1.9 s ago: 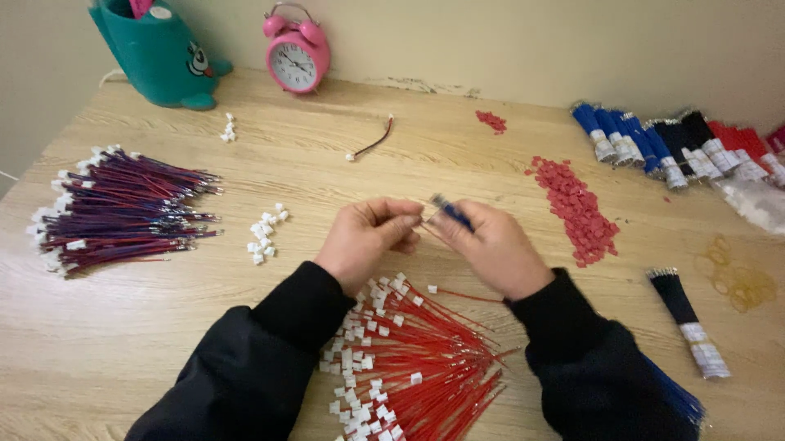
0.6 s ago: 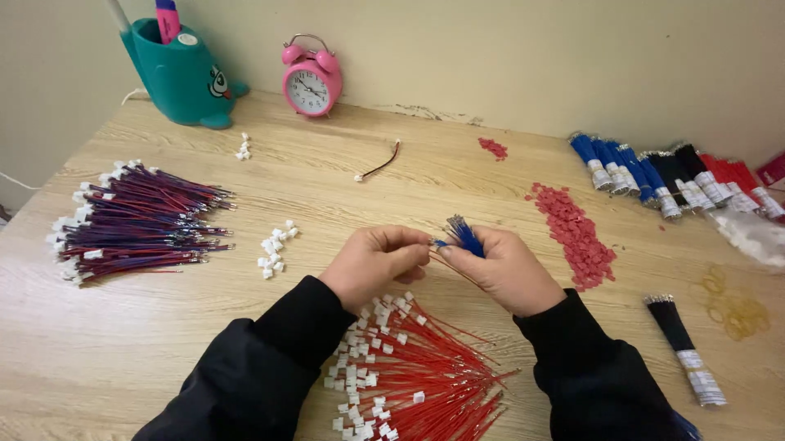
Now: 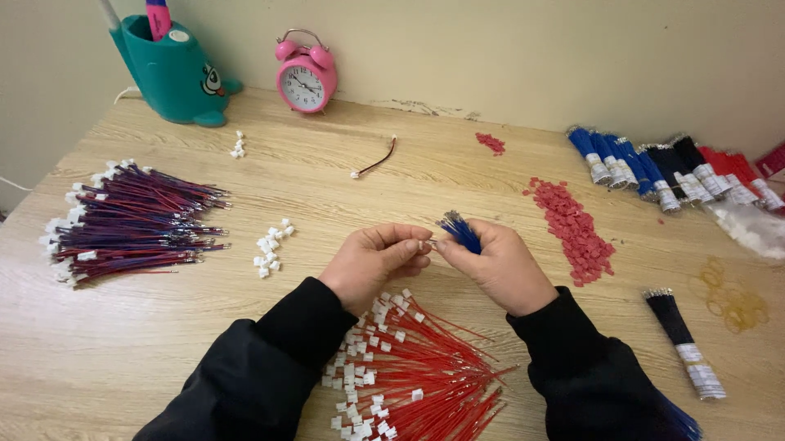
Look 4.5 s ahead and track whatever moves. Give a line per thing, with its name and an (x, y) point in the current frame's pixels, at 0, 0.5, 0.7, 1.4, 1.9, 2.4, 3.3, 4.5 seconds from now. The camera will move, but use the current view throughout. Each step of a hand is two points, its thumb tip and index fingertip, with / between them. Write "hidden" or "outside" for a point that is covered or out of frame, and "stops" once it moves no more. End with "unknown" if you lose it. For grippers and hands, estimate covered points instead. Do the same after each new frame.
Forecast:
bunch of blue wires: (462, 233) (461, 233) (459, 235) (539, 190) (440, 243) (445, 249) (440, 254) (505, 215)
red wire with white connector: (429, 244) (428, 246) (431, 246) (437, 261) (417, 269) hidden hidden hidden
red wire with white connector: hidden hidden hidden hidden hidden (432, 315) (408, 262) (431, 271)
left hand: (418, 244)/(427, 237) (419, 245)/(427, 237) (422, 246)/(429, 237) (406, 245)/(414, 236) (393, 269)/(409, 247) (408, 308)/(411, 301) (398, 251)/(403, 251) (399, 248)/(402, 244)
right hand: (440, 246)/(444, 245) (439, 251)/(440, 249) (436, 251)/(440, 249) (522, 190)/(511, 203) (436, 241)/(439, 254) (427, 257)/(435, 266) (426, 267)/(430, 265) (495, 225)/(490, 234)

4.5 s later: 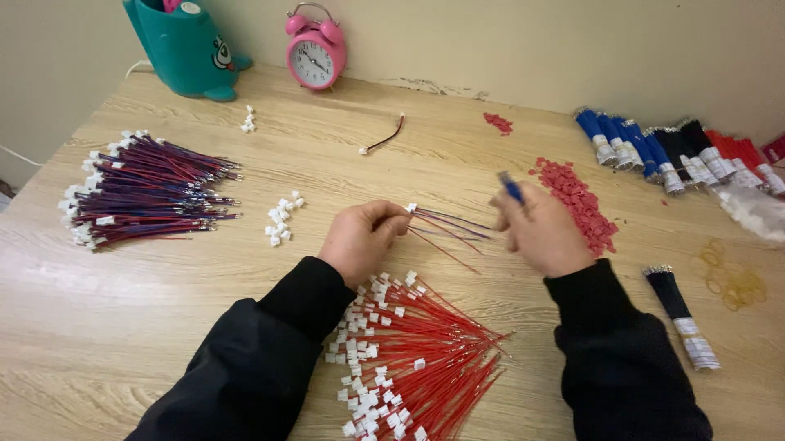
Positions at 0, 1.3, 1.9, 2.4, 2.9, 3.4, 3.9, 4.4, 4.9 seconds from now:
bunch of blue wires: (512, 189) (449, 224) (450, 223) (454, 221) (453, 222) (448, 226) (489, 193) (461, 199) (438, 230)
red wire with white connector: hidden (426, 244) (436, 243) (417, 226) (421, 230) (420, 230) (438, 238) (428, 236) hidden
left hand: (406, 221)/(409, 217) (412, 248)/(416, 238) (419, 234)/(420, 226) (412, 232)/(414, 216) (411, 232)/(415, 219) (412, 234)/(410, 221) (404, 224)/(405, 209) (412, 285)/(414, 276) (409, 267)/(416, 258)
right hand: (501, 198)/(496, 208) (428, 231)/(438, 248) (423, 228)/(429, 237) (430, 232)/(432, 230) (430, 236)/(431, 235) (429, 236)/(435, 237) (475, 191)/(466, 202) (450, 201)/(446, 218) (426, 236)/(434, 253)

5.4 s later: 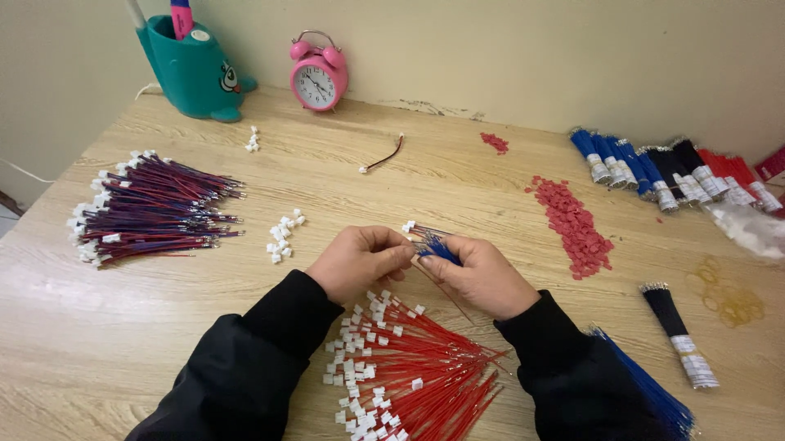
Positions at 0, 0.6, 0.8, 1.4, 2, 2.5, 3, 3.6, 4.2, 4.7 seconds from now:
bunch of blue wires: (440, 250) (450, 243) (450, 242) (442, 249) (442, 251) (446, 242) (447, 241) (440, 242) (476, 207) (443, 241)
red wire with white connector: (434, 281) (417, 252) (416, 252) (415, 250) (417, 252) (418, 245) (417, 245) (414, 248) (427, 255) hidden
left hand: (412, 253)/(411, 252) (408, 249)/(414, 242) (408, 250)/(416, 242) (408, 244)/(414, 239) (414, 246)/(418, 241) (411, 240)/(417, 233) (410, 242)/(415, 235) (410, 245)/(414, 237) (430, 304)/(437, 283) (422, 310)/(427, 296)
right hand: (417, 252)/(421, 259) (427, 253)/(429, 253) (428, 254)/(432, 252) (428, 256)/(433, 251) (422, 252)/(432, 257) (427, 248)/(432, 253) (425, 247)/(429, 249) (423, 250)/(427, 255) (463, 206)/(451, 219) (418, 240)/(430, 261)

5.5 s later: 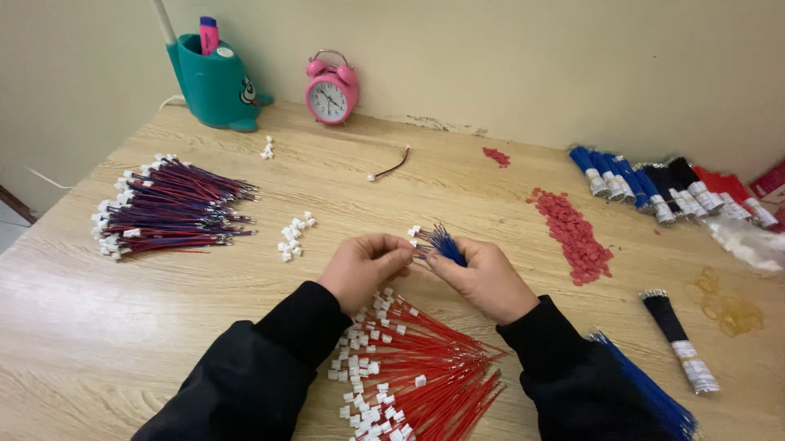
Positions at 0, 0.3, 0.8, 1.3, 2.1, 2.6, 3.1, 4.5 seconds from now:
bunch of blue wires: (448, 247) (448, 249) (447, 249) (443, 255) (452, 240) (438, 233) (430, 256) (441, 253)
red wire with white connector: hidden hidden hidden hidden hidden (405, 302) (411, 279) (410, 257)
left hand: (411, 256)/(413, 250) (405, 250)/(408, 247) (405, 251)/(408, 247) (408, 250)/(409, 246) (406, 248)/(411, 239) (395, 295)/(396, 287) (393, 279)/(400, 264) (402, 258)/(404, 239)
right hand: (423, 254)/(431, 264) (428, 259)/(431, 260) (430, 262)/(431, 259) (424, 261)/(431, 260) (441, 249)/(441, 263) (429, 238)/(428, 245) (418, 262)/(429, 283) (418, 259)/(420, 255)

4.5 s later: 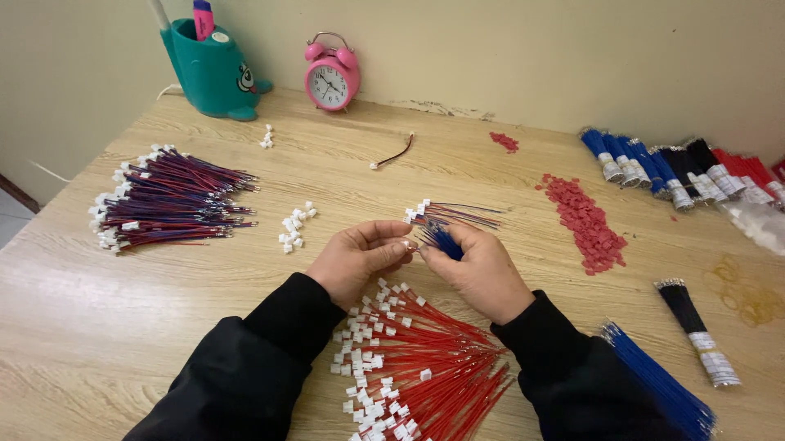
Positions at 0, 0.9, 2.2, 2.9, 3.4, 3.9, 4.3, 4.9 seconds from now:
bunch of blue wires: (445, 243) (509, 193) (444, 245) (446, 246) (443, 245) (442, 247) (441, 245) (501, 193)
red wire with white connector: (413, 247) (447, 254) hidden hidden hidden hidden hidden hidden
red wire with white connector: hidden hidden (416, 263) (412, 254) (413, 254) (415, 252) (419, 250) (435, 244)
left hand: (406, 249)/(408, 229) (412, 244)/(418, 225) (399, 255)/(405, 248) (401, 252)/(408, 244) (401, 250)/(408, 244) (403, 251)/(411, 244) (415, 251)/(419, 243) (427, 288)/(430, 269)
right hand: (421, 249)/(424, 245) (487, 190)/(477, 204) (421, 255)/(420, 257) (424, 257)/(423, 257) (426, 253)/(426, 256) (424, 255)/(428, 259) (428, 252)/(428, 257) (496, 197)/(474, 206)

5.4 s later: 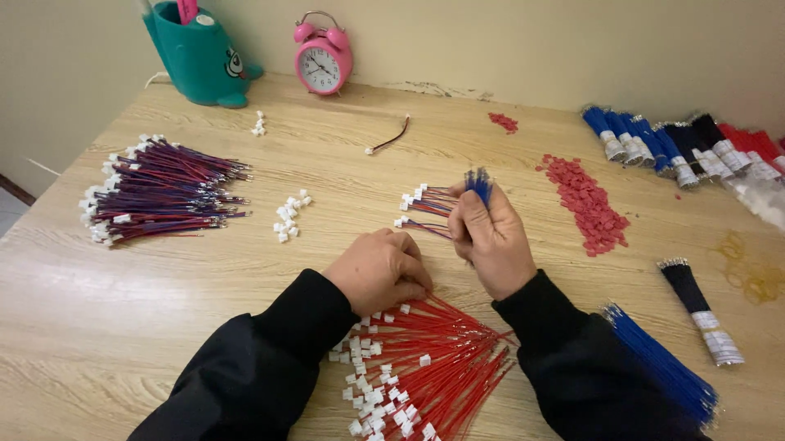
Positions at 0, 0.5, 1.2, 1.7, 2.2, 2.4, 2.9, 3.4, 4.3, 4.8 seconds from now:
bunch of blue wires: (478, 186) (440, 223) (439, 224) (448, 221) (449, 223) (447, 223) (445, 225) (458, 208) (448, 204) (434, 230)
red wire with white connector: (446, 305) (453, 244) (421, 238) (411, 229) (412, 231) (412, 230) (414, 231) (424, 231) (419, 233) hidden
red wire with white connector: hidden hidden hidden hidden hidden hidden hidden hidden (430, 265) (413, 236)
left hand: (428, 295)/(429, 286) (411, 242)/(414, 229) (410, 239)/(411, 230) (402, 236)/(409, 217) (405, 239)/(411, 217) (406, 240)/(410, 218) (408, 240)/(408, 216) (411, 235)/(410, 213) (410, 261)/(412, 252) (409, 233)/(407, 225)
right hand: (471, 192)/(452, 193) (421, 229)/(430, 246) (415, 223)/(422, 242) (426, 235)/(426, 231) (423, 235)/(423, 229) (419, 232)/(421, 229) (425, 234)/(431, 233) (442, 220)/(440, 237) (443, 208)/(436, 227) (414, 226)/(416, 239)

